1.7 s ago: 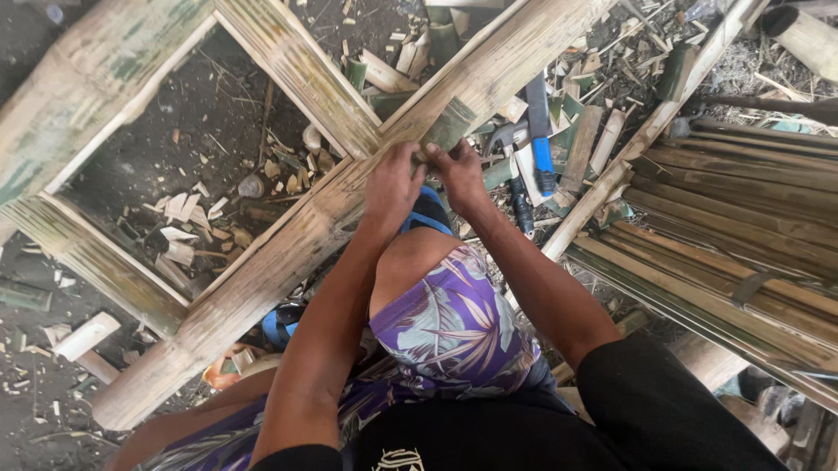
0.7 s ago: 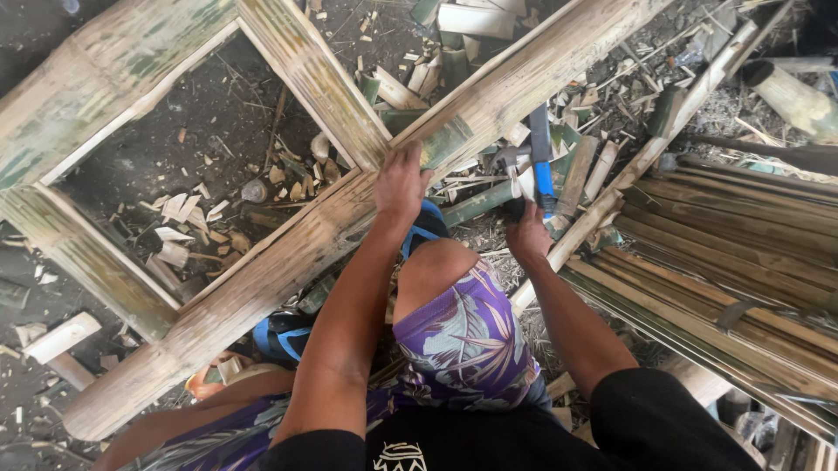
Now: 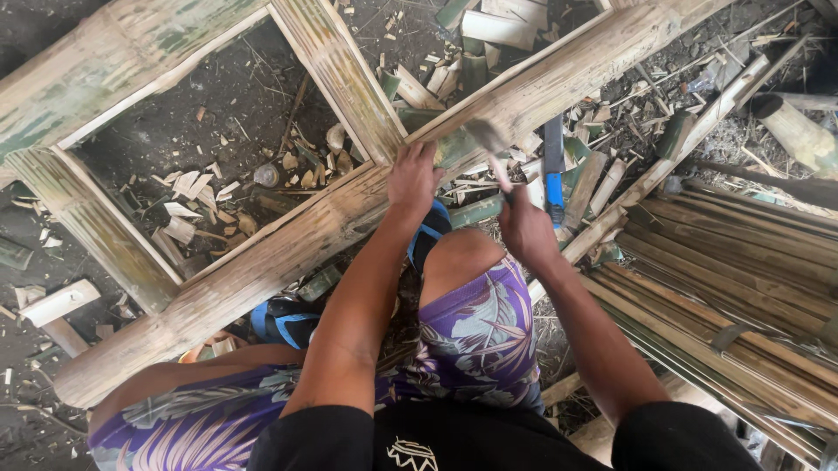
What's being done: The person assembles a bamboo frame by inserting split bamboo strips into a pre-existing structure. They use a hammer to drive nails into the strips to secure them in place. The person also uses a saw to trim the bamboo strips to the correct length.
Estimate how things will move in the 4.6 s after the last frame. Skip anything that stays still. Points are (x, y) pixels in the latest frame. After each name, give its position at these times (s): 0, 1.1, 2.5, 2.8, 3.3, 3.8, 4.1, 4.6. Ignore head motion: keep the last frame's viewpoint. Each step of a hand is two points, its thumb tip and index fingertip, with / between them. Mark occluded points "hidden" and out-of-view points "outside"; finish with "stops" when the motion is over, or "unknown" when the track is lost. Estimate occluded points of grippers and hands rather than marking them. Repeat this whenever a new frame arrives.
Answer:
claw hammer: (499, 170) (524, 196) hidden (484, 210) (484, 210) hidden hidden hidden
ladder-like bamboo frame: (340, 79) (340, 79) (283, 59) (264, 59) (261, 53) (225, 107) stops
left hand: (443, 175)/(433, 143) (381, 148)/(356, 116) (253, 96)/(235, 83) (312, 195)/(281, 155) (284, 210)/(264, 166) (125, 362)/(108, 353) (100, 242)/(98, 233) outside
right hand: (504, 203)/(514, 192) (519, 194)/(524, 192) (481, 78)/(508, 78) (436, 83)/(454, 69) (424, 83)/(429, 64) (205, 160)/(198, 129) (135, 192)/(132, 178) outside

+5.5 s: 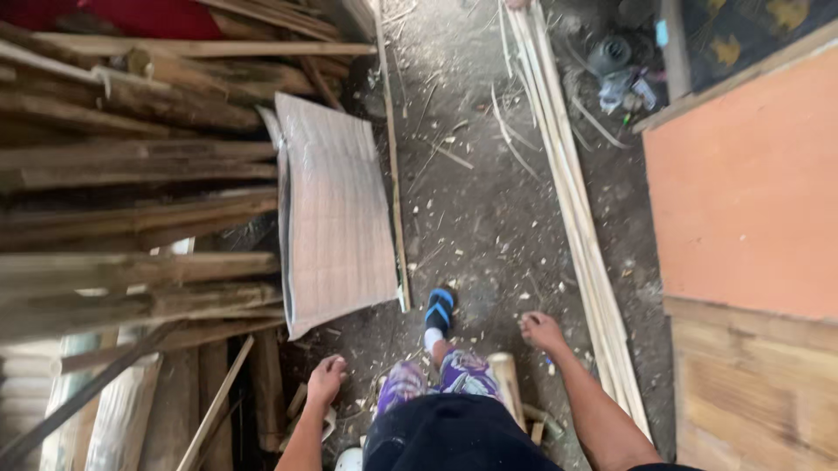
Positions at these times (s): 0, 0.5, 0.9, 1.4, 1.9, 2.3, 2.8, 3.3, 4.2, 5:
left hand: (346, 356)/(345, 354) (352, 185)/(349, 197) outside outside outside outside outside outside outside outside
right hand: (519, 312)/(518, 316) (490, 68)/(490, 83) outside outside outside outside outside outside outside outside

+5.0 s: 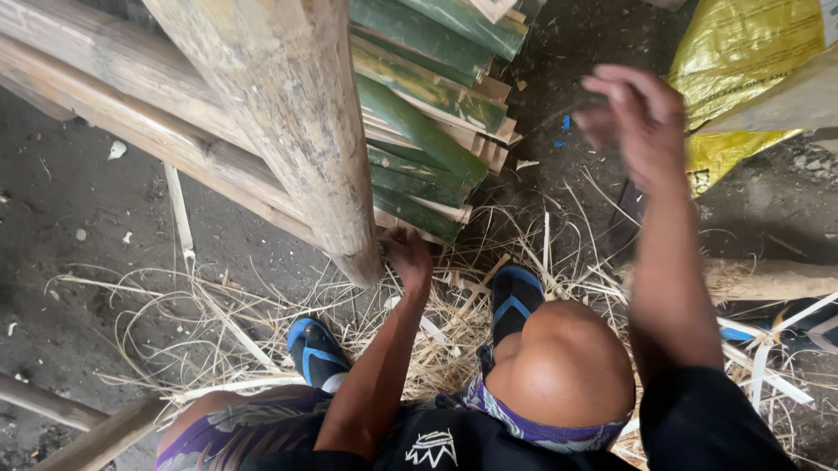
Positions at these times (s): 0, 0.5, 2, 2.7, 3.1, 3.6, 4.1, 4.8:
bundle of split green bamboo strips: (419, 144) (419, 144) (402, 167) (407, 175) (409, 173) (409, 169) (412, 175) (415, 177)
left hand: (412, 234)/(405, 235) (475, 271)/(461, 259) (374, 198)/(392, 187) (377, 209)/(391, 200) (380, 199)/(395, 190) (377, 204)/(379, 199) (377, 212)/(392, 201) (383, 218)/(407, 208)
right hand: (612, 87)/(601, 74) (533, 140)/(531, 141) (436, 166)/(449, 149) (403, 163)/(428, 137) (411, 144)/(441, 90) (412, 142)/(429, 108) (413, 156)/(447, 124) (437, 156)/(440, 137)

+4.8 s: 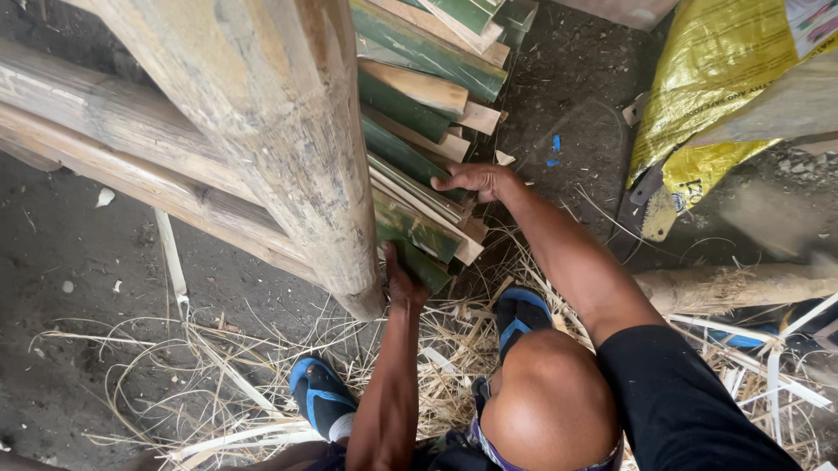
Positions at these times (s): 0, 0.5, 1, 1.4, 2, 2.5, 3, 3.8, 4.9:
bundle of split green bamboo strips: (412, 203) (418, 212) (417, 205) (417, 208) (424, 220) (439, 207) (564, 258) hidden hidden
left hand: (384, 247)/(407, 235) (391, 239)/(409, 225) (387, 244)/(402, 231) (389, 240)/(406, 226) (395, 239)/(414, 231) (451, 250)/(454, 244) (626, 399)/(575, 355) unknown
right hand: (437, 184)/(436, 163) (427, 197)/(418, 150) (410, 190)/(425, 160) (411, 194)/(418, 156) (417, 199)/(442, 180) (477, 220)/(463, 180) (676, 376)/(649, 294) unknown

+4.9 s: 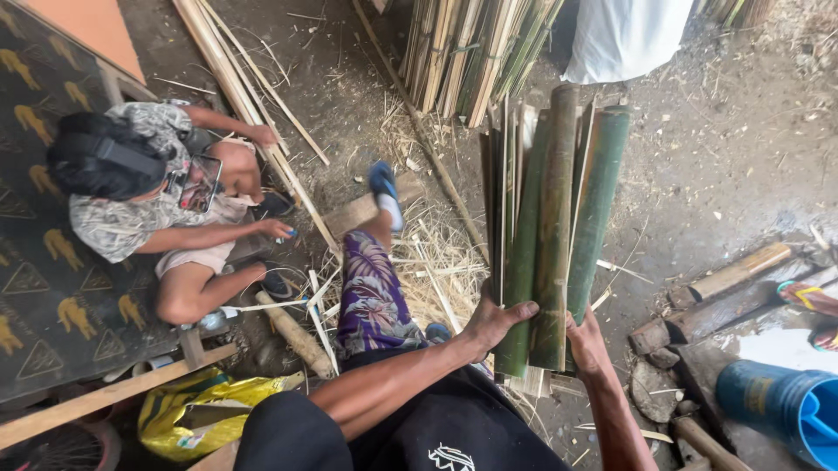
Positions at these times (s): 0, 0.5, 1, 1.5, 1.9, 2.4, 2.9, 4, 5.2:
bundle of split green bamboo strips: (550, 235) (426, 18) outside outside outside outside outside outside outside
left hand: (537, 308)/(529, 278) (442, 81)/(445, 88) outside outside outside outside outside outside outside
right hand: (564, 312)/(566, 290) (476, 105)/(482, 106) outside outside outside outside outside outside outside

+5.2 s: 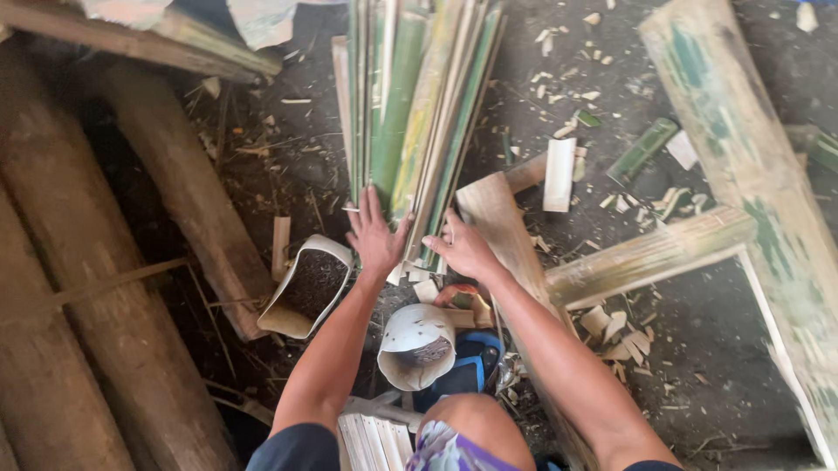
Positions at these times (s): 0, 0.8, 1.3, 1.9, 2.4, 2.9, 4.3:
bundle of split green bamboo strips: (412, 118) (398, 129) (408, 126) stops
single split bamboo strip: hidden hidden (446, 153) (436, 251) (435, 198) (398, 141) (613, 339)
left hand: (409, 219)/(367, 188) (409, 269)/(394, 241) (413, 242)/(412, 225) (434, 345)/(442, 346) (413, 302)/(414, 282) (396, 239)/(368, 221) (600, 317)/(626, 354)
right hand: (429, 241)/(442, 211) (562, 441)/(581, 412) outside/(520, 446) outside/(504, 467) outside outside/(522, 468) (519, 386)/(527, 386)

